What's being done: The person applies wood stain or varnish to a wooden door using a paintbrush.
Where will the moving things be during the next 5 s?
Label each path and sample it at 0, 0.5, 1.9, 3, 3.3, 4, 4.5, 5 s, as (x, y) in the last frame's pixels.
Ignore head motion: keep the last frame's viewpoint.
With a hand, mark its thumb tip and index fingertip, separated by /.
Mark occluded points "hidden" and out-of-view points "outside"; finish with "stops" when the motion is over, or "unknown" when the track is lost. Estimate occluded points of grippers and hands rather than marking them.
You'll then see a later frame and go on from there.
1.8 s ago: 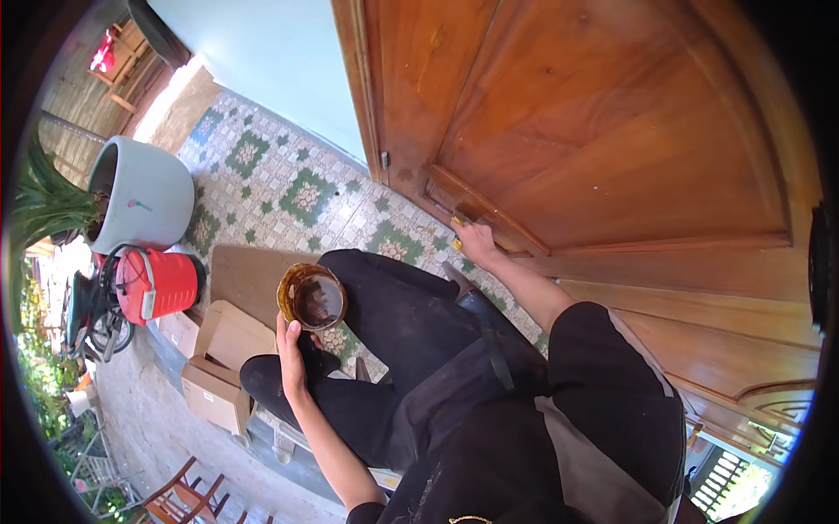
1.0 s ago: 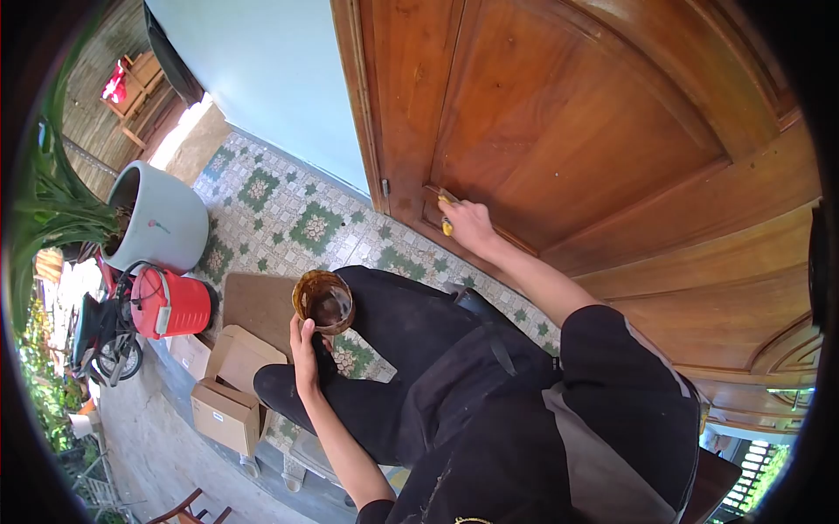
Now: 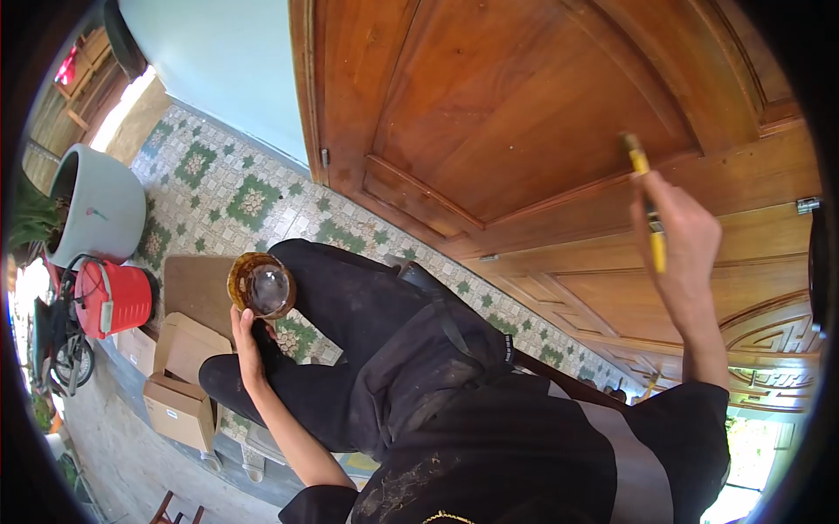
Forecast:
yellow-handled paintbrush: (646, 196) (576, 188) (652, 144) (638, 104) (477, 134) (549, 88) (399, 189) (503, 91)
right hand: (645, 201)/(642, 183) (570, 191)/(570, 189) (646, 134)/(649, 130) (633, 83)/(635, 80) (473, 136)/(479, 138) (540, 76)/(547, 79) (401, 195)/(396, 181) (495, 82)/(502, 91)

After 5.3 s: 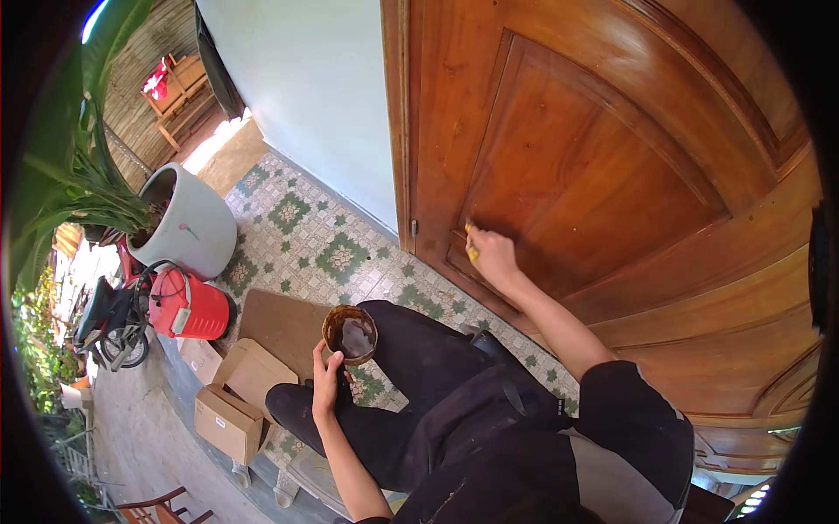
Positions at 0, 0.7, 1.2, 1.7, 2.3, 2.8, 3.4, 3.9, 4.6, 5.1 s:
yellow-handled paintbrush: (471, 240) (568, 221) (530, 270) (698, 246) (625, 174) (511, 96) (618, 128) (761, 279) (733, 249) (658, 145)
right hand: (471, 241)/(472, 239) (564, 219)/(565, 220) (530, 273)/(531, 268) (710, 233)/(701, 248) (635, 153)/(629, 177) (508, 71)/(510, 92) (614, 114)/(620, 117) (774, 268)/(770, 274) (749, 215)/(759, 218) (654, 102)/(681, 97)

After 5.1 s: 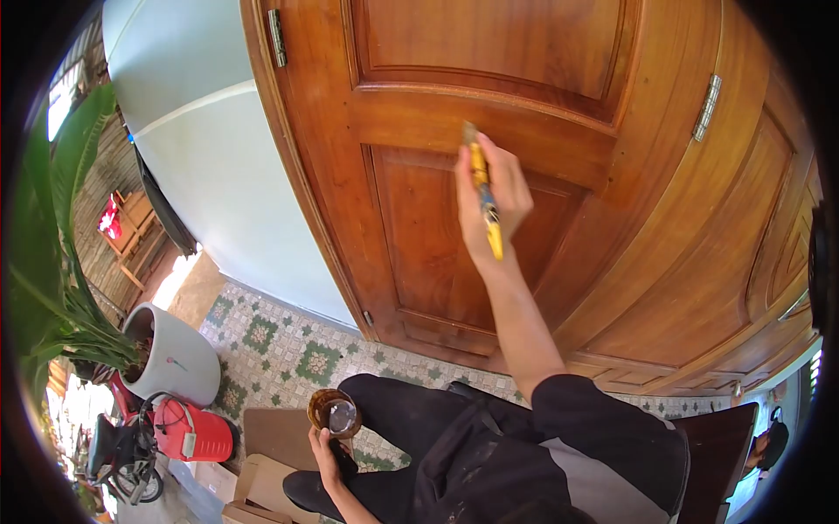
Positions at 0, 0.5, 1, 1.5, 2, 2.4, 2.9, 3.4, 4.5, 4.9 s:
yellow-handled paintbrush: (481, 183) (651, 230) (653, 235) (423, 167) (530, 202) (690, 187) (643, 219) (684, 163) (723, 93) (661, 262)
right hand: (469, 152)/(483, 137) (658, 198)/(664, 191) (656, 195)/(668, 193) (412, 138)/(417, 125) (515, 158)/(525, 153) (692, 142)/(700, 141) (642, 184)/(653, 179) (674, 119)/(679, 111) (716, 69)/(711, 58) (667, 235)/(668, 231)

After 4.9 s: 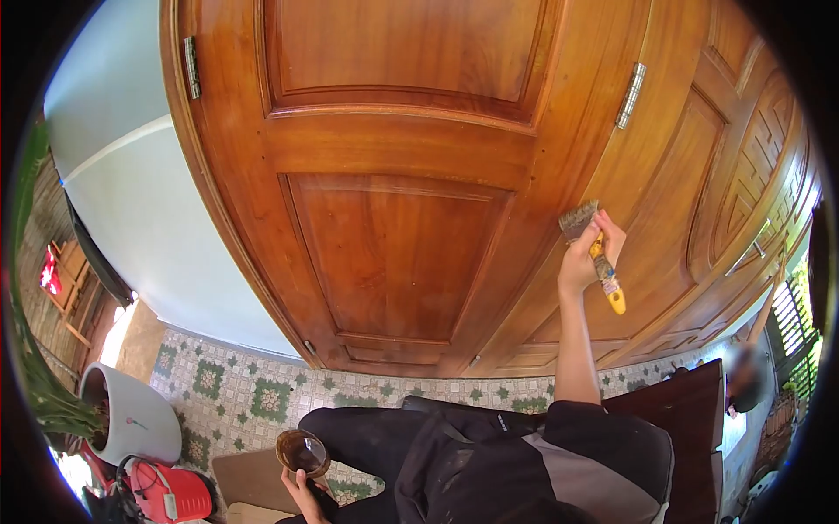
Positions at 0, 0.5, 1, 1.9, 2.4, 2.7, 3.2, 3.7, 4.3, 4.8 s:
yellow-handled paintbrush: (594, 249) (574, 243) (544, 225) (497, 283) (520, 291) (588, 233) (581, 256) (552, 296) (549, 281) (544, 270)
right hand: (597, 223)/(597, 218) (575, 213)/(580, 206) (539, 186)/(535, 178) (488, 253)/(480, 246) (515, 258)/(512, 253) (586, 196)/(584, 187) (575, 222)/(573, 218) (547, 268)/(549, 263) (545, 252)/(545, 246) (531, 233)/(533, 229)

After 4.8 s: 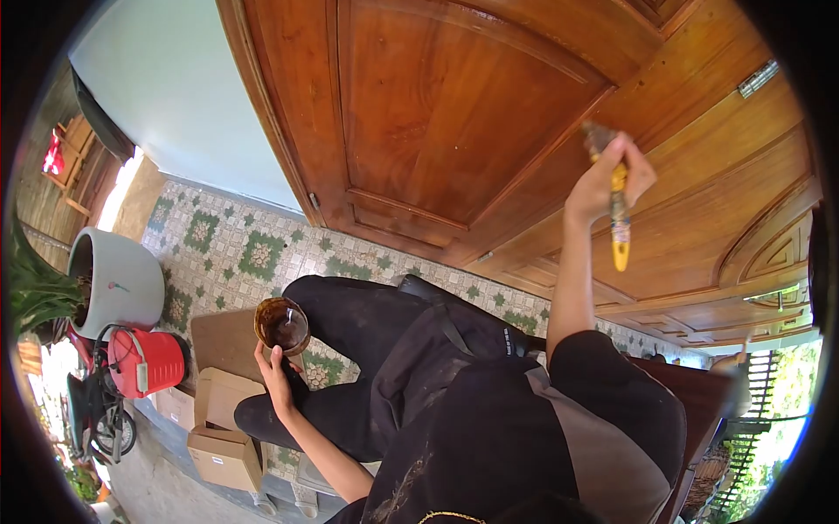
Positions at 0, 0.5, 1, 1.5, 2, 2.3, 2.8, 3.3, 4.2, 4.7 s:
yellow-handled paintbrush: (615, 186) (528, 228) (516, 213) (513, 165) (516, 130) (512, 135) (476, 165) (500, 155) (433, 172) (670, 43)
cup of brown wood stain: (282, 326) (283, 325) (276, 325) (336, 236) (396, 184) (399, 175) (425, 171) (427, 171) (379, 220) (336, 244)
left hand: (275, 344)/(265, 337) (276, 344)/(264, 337) (262, 345)/(276, 344) (313, 261)/(317, 256) (368, 204)/(367, 196) (370, 197)/(362, 185) (408, 191)/(378, 173) (410, 188)/(381, 170) (356, 232)/(348, 225) (312, 256)/(319, 246)
right hand: (615, 140)/(617, 137) (523, 197)/(527, 193) (501, 182)/(508, 177) (499, 143)/(503, 122) (537, 110)/(500, 84) (480, 118)/(481, 98) (446, 162)/(449, 146) (458, 136)/(465, 121) (394, 168)/(396, 164) outside

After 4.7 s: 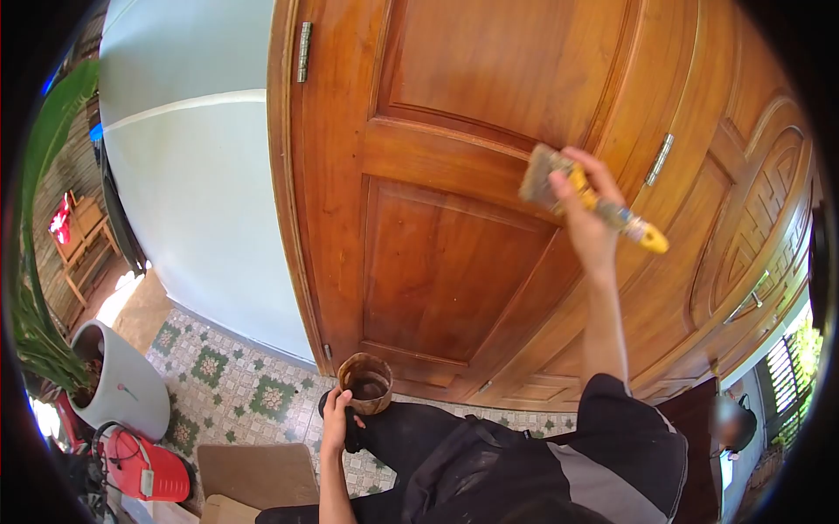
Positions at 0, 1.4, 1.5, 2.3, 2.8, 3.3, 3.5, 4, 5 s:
yellow-handled paintbrush: (585, 196) (576, 89) (593, 25) (558, 82) (547, 67) outside (529, 36) outside (492, 7)
cup of brown wood stain: (364, 384) (307, 395) stops
left hand: (346, 393)/(347, 387) (287, 405)/(297, 404) (287, 407)/(296, 405) stops
right hand: (555, 175)/(566, 155) (558, 100)/(555, 86) (567, 31)/(567, 22) (541, 96)/(534, 79) (517, 66)/(530, 61) outside (530, 27)/(532, 21) outside (473, 7)/(480, 3)

